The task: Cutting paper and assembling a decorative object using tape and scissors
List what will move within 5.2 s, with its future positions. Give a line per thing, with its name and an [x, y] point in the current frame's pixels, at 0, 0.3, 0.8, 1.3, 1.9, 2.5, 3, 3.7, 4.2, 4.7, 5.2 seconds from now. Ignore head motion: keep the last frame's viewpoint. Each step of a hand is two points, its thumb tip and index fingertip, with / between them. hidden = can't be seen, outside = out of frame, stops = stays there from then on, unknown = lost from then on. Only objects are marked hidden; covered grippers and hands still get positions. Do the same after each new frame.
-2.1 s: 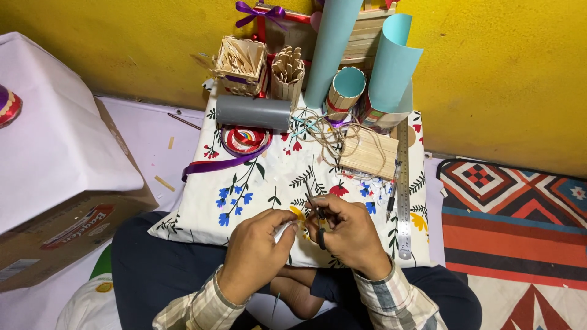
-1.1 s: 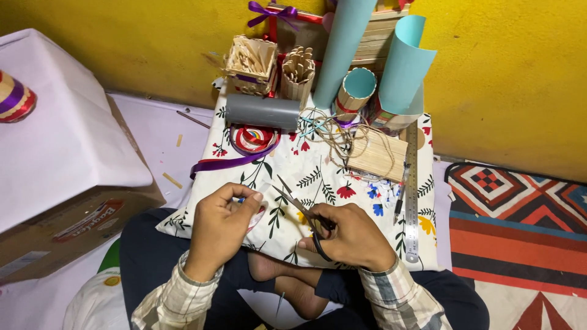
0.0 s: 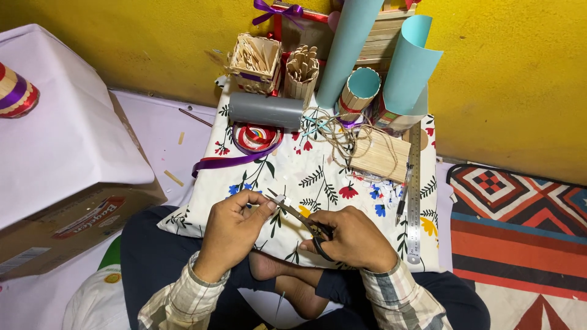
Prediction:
black-handled scissors: [303, 219] [302, 220] [303, 220] [302, 219] [314, 197] [300, 207] [288, 207] [284, 216] [282, 213] [279, 209] [271, 207]
white tape roll: [250, 209] [250, 210] [250, 210] [250, 210] [249, 198] [265, 195] stops
left hand: [273, 207]/[273, 209] [272, 208]/[272, 210] [272, 207]/[272, 210] [272, 208]/[271, 211] [261, 205]/[245, 177] [270, 228]/[276, 220] [275, 219]/[269, 220] [247, 189]/[242, 181] [247, 191]/[246, 189] [243, 194]/[242, 189] [242, 198]/[238, 188]
right hand: [306, 246]/[307, 228] [305, 246]/[307, 229] [305, 246]/[308, 231] [304, 244]/[311, 230] [326, 221]/[328, 203] [319, 227]/[323, 217] [305, 234]/[312, 227] [305, 232]/[308, 225] [298, 231]/[303, 226] [297, 231]/[293, 220] [283, 226]/[285, 219]

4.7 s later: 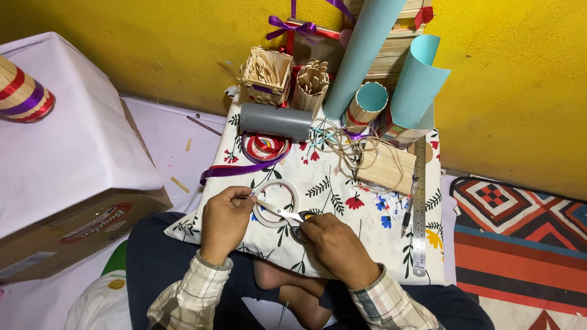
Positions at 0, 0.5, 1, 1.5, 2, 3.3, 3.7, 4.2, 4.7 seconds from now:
black-handled scissors: [288, 216] [281, 214] [279, 213] [281, 216] [281, 215] [283, 215] [284, 214] [284, 214] [273, 211]
right hand: [306, 239]/[302, 228] [293, 234]/[295, 227] [309, 217]/[312, 216] [307, 216]/[312, 216] [307, 217]/[311, 216] [310, 218]/[312, 216] [329, 180]/[325, 172] [311, 127]/[306, 134] [307, 129]/[303, 134]

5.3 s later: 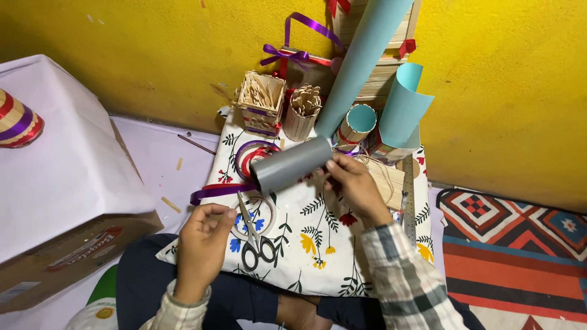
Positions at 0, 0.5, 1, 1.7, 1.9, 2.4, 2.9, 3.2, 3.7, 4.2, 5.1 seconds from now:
grey plastic tube: [292, 165] [314, 220] [313, 219] hidden hidden hidden [290, 216] [289, 215] [351, 204] [320, 225] [323, 223]
notched light blue paper sheet: [404, 105] [404, 105] [406, 105] [307, 206] [287, 221] [279, 237] [215, 204] [214, 207] [276, 202] [296, 207] [315, 193]
left hand: [232, 217]/[229, 213] [325, 257]/[309, 215] [318, 255]/[304, 226] [246, 211]/[279, 203] [278, 233]/[270, 206] [254, 228]/[237, 184] [185, 211]/[187, 205] [193, 205]/[191, 188] [249, 198]/[228, 168] [272, 192]/[272, 181] [291, 227]/[267, 213]
right hand: [330, 164]/[320, 164] [332, 191]/[326, 195] [414, 114]/[412, 111] [354, 250]/[335, 240] [317, 275]/[303, 263] [317, 274]/[313, 272] [314, 243]/[303, 235] [284, 229]/[319, 200] [348, 232]/[368, 185] [318, 244]/[336, 216] [325, 240]/[338, 213]

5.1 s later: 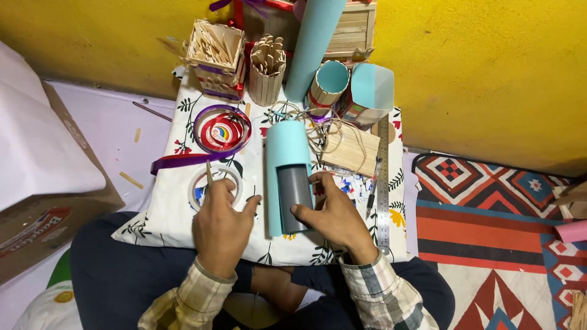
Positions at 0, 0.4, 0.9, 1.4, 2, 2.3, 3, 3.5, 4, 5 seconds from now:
grey plastic tube: [293, 194] [295, 198] [290, 192] [280, 190] [289, 183] [290, 186] [300, 181] [296, 194] [297, 198] [278, 214]
notched light blue paper sheet: [286, 163] [286, 163] [284, 157] [274, 150] [252, 162] [258, 166] [282, 216] [270, 222] [266, 219] [263, 205]
flat popsicle-stick panel: [350, 148] [350, 148] [350, 148] [350, 148] [350, 148] [350, 148] [357, 153] [359, 157] stops
left hand: [259, 200]/[232, 187] [294, 207]/[267, 188] [277, 197]/[275, 194] [278, 203]/[256, 178] [215, 168]/[245, 162] [228, 165]/[238, 163] [263, 174]/[264, 168] [255, 169]/[247, 156] [257, 167]/[252, 150] [236, 205]/[250, 198]
right hand: [296, 211]/[310, 184] [299, 213]/[311, 184] [294, 212]/[298, 186] [285, 213]/[294, 171] [277, 216]/[302, 166] [295, 214]/[312, 171] [315, 208]/[319, 175] [306, 219]/[318, 196] [303, 227]/[319, 200] [285, 238]/[293, 178]

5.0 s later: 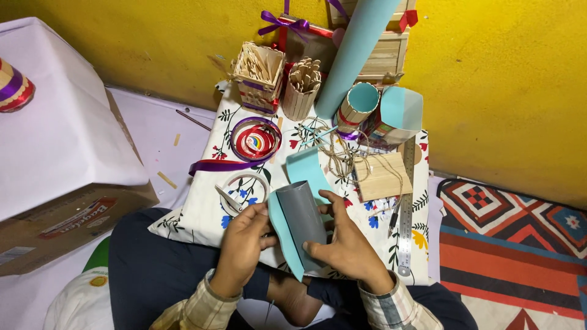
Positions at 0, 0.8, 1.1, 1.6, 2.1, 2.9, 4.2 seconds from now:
grey plastic tube: [304, 225] [303, 216] [302, 220] [303, 221] [307, 222] [299, 230] [286, 215]
notched light blue paper sheet: [289, 215] [299, 200] [302, 203] [307, 207] [310, 209] [299, 214] [285, 197]
left hand: [265, 212]/[277, 208] [293, 196]/[275, 164] [303, 214]/[279, 175] [308, 226]/[288, 182] [313, 234]/[292, 187] [306, 233]/[299, 194] [292, 201]/[282, 179]
right hand: [309, 249]/[319, 192] [303, 244]/[313, 198] [306, 249]/[314, 200] [312, 258]/[315, 204] [316, 249]/[321, 205] [312, 252]/[316, 201] [283, 259]/[305, 232]

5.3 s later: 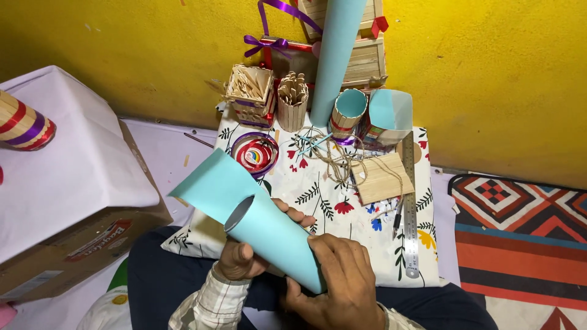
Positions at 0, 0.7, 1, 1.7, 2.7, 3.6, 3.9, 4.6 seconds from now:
grey plastic tube: [275, 244] [238, 272] [247, 273] [288, 223] [280, 226] [304, 227] stops
notched light blue paper sheet: [256, 225] [222, 256] [235, 256] [285, 208] [279, 213] [325, 213] [328, 216] [320, 209]
left hand: [249, 254]/[285, 205] [194, 285]/[224, 246] [214, 286]/[249, 250] [299, 213]/[293, 197] [275, 202]/[289, 195] [327, 233]/[300, 198] [330, 235]/[299, 201] [326, 225]/[295, 195]
right hand: [294, 278]/[309, 240] [281, 308]/[286, 247] [283, 297]/[276, 252] [293, 257]/[303, 227] [295, 284]/[301, 244] [320, 244]/[319, 234] [317, 246]/[318, 238] [329, 245]/[338, 233]

